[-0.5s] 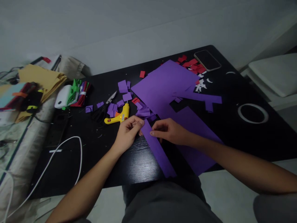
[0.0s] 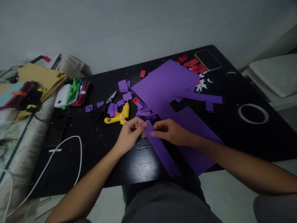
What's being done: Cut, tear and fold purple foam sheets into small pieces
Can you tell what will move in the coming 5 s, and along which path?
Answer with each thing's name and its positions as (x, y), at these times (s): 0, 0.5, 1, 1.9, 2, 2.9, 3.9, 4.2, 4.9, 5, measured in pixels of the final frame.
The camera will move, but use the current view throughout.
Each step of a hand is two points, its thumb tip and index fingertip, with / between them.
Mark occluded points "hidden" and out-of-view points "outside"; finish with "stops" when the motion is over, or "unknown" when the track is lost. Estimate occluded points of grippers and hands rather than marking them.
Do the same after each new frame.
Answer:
long purple foam strip: (161, 149) (152, 136) (153, 136) (153, 135) (153, 135) (150, 131) (135, 123) (143, 137) (157, 154) (159, 154)
left hand: (150, 123)/(146, 130) (139, 117)/(136, 124) (150, 127)/(143, 133) (137, 117)/(135, 122) (136, 117)/(135, 122) (130, 116)/(129, 121) (113, 109)/(111, 117) (125, 114)/(124, 121) (149, 127)/(146, 130) (149, 128)/(146, 130)
right hand: (149, 135)/(155, 138) (149, 136)/(154, 138) (149, 135)/(155, 139) (150, 134)/(153, 137) (150, 135)/(155, 138) (151, 133)/(155, 139) (160, 139)/(157, 142) (159, 140)/(148, 135) (150, 130)/(151, 125) (150, 130)/(151, 126)

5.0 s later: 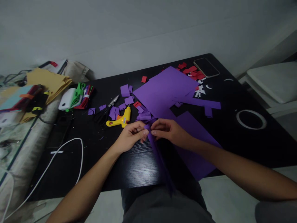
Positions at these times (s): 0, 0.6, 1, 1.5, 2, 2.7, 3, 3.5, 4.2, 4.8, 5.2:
long purple foam strip: (159, 157) (158, 159) (154, 158) (154, 164) (149, 153) (140, 148) (141, 145) (143, 143) (144, 143) (150, 152) (152, 153)
left hand: (150, 131)/(146, 134) (153, 132)/(148, 130) (152, 132)/(146, 126) (156, 135)/(149, 126) (154, 133)/(149, 127) (155, 137)/(149, 135) (152, 131)/(150, 134) (154, 130)/(148, 130) (154, 131)/(155, 123) (155, 133)/(150, 128) (158, 134)/(151, 135)
right hand: (150, 134)/(151, 130) (149, 139)/(151, 128) (149, 132)/(149, 126) (151, 132)/(151, 126) (155, 123)/(154, 119) (155, 123)/(157, 118) (156, 121)/(158, 117) (156, 121)/(159, 117) (156, 120)/(159, 117) (154, 125)/(154, 120) (152, 129)/(152, 123)

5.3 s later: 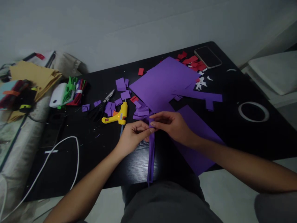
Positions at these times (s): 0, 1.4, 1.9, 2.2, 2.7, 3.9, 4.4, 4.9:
long purple foam strip: (151, 151) (154, 151) (155, 152) (155, 151) (156, 151) (158, 153) (165, 156) (165, 156)
left hand: (157, 130)/(152, 133) (159, 132)/(153, 136) (159, 132)/(154, 136) (158, 131)/(153, 134) (157, 129)/(152, 134) (157, 133)/(152, 137) (150, 129)/(150, 125) (151, 131)/(150, 128)
right hand: (150, 126)/(149, 118) (151, 126)/(152, 121) (151, 122)/(152, 122) (151, 121)/(153, 124) (150, 122)/(152, 125) (151, 124)/(153, 127) (150, 129)/(150, 130) (150, 131)/(151, 133)

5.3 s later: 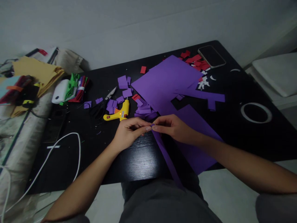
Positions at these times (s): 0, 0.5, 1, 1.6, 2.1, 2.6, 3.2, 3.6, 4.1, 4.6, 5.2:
long purple foam strip: (166, 154) (166, 153) (165, 153) (163, 150) (164, 147) (164, 142) (160, 133) (158, 132) (157, 130) (151, 126) (145, 123)
left hand: (152, 129)/(151, 127) (149, 123)/(150, 120) (149, 123)/(150, 123) (148, 120)/(145, 124) (151, 122)/(148, 125) (152, 123)/(148, 126) (145, 120)/(143, 123) (147, 121)/(145, 123) (149, 123)/(148, 124) (149, 122)/(146, 126) (152, 123)/(149, 125)
right hand: (151, 129)/(152, 131) (151, 126)/(153, 129) (150, 128)/(152, 129) (149, 129)/(148, 133) stops

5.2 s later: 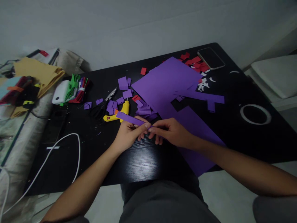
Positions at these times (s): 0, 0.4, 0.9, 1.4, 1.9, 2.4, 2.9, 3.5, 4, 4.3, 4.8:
long purple foam strip: (145, 125) (128, 118) (134, 147) (138, 140) (138, 147) (136, 147) (135, 150) (135, 151) (137, 149) (137, 148) (135, 148)
left hand: (152, 124)/(149, 126) (135, 114)/(134, 117) (139, 120)/(144, 118) (152, 127)/(148, 131) (152, 126)/(151, 131) (151, 123)/(148, 129) (149, 123)/(147, 129) (150, 124)/(148, 130) stops
right hand: (148, 130)/(149, 136) (152, 121)/(153, 124) (156, 121)/(159, 121) (152, 124)/(154, 124) (151, 124)/(154, 128) (153, 125)/(154, 122) (151, 129)/(150, 123) (151, 129)/(150, 125) stops

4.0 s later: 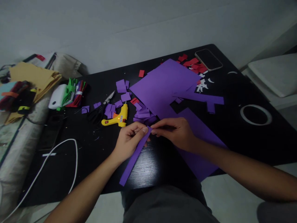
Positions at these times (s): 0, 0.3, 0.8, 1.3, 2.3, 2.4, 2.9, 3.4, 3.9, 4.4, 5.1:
long purple foam strip: (136, 155) (136, 153) (134, 153) (133, 154) (136, 159) (138, 157) (138, 148) (138, 152) (139, 150) (141, 147) (144, 143)
right hand: (151, 132)/(150, 128) (151, 132)/(150, 129) (151, 132)/(151, 130) (150, 135)/(149, 131) (151, 136)/(153, 138) (151, 134)/(154, 136) (153, 126)/(156, 126) (152, 127)/(153, 127) (152, 124)/(154, 126) (152, 125)/(155, 125) (150, 132)/(152, 131)

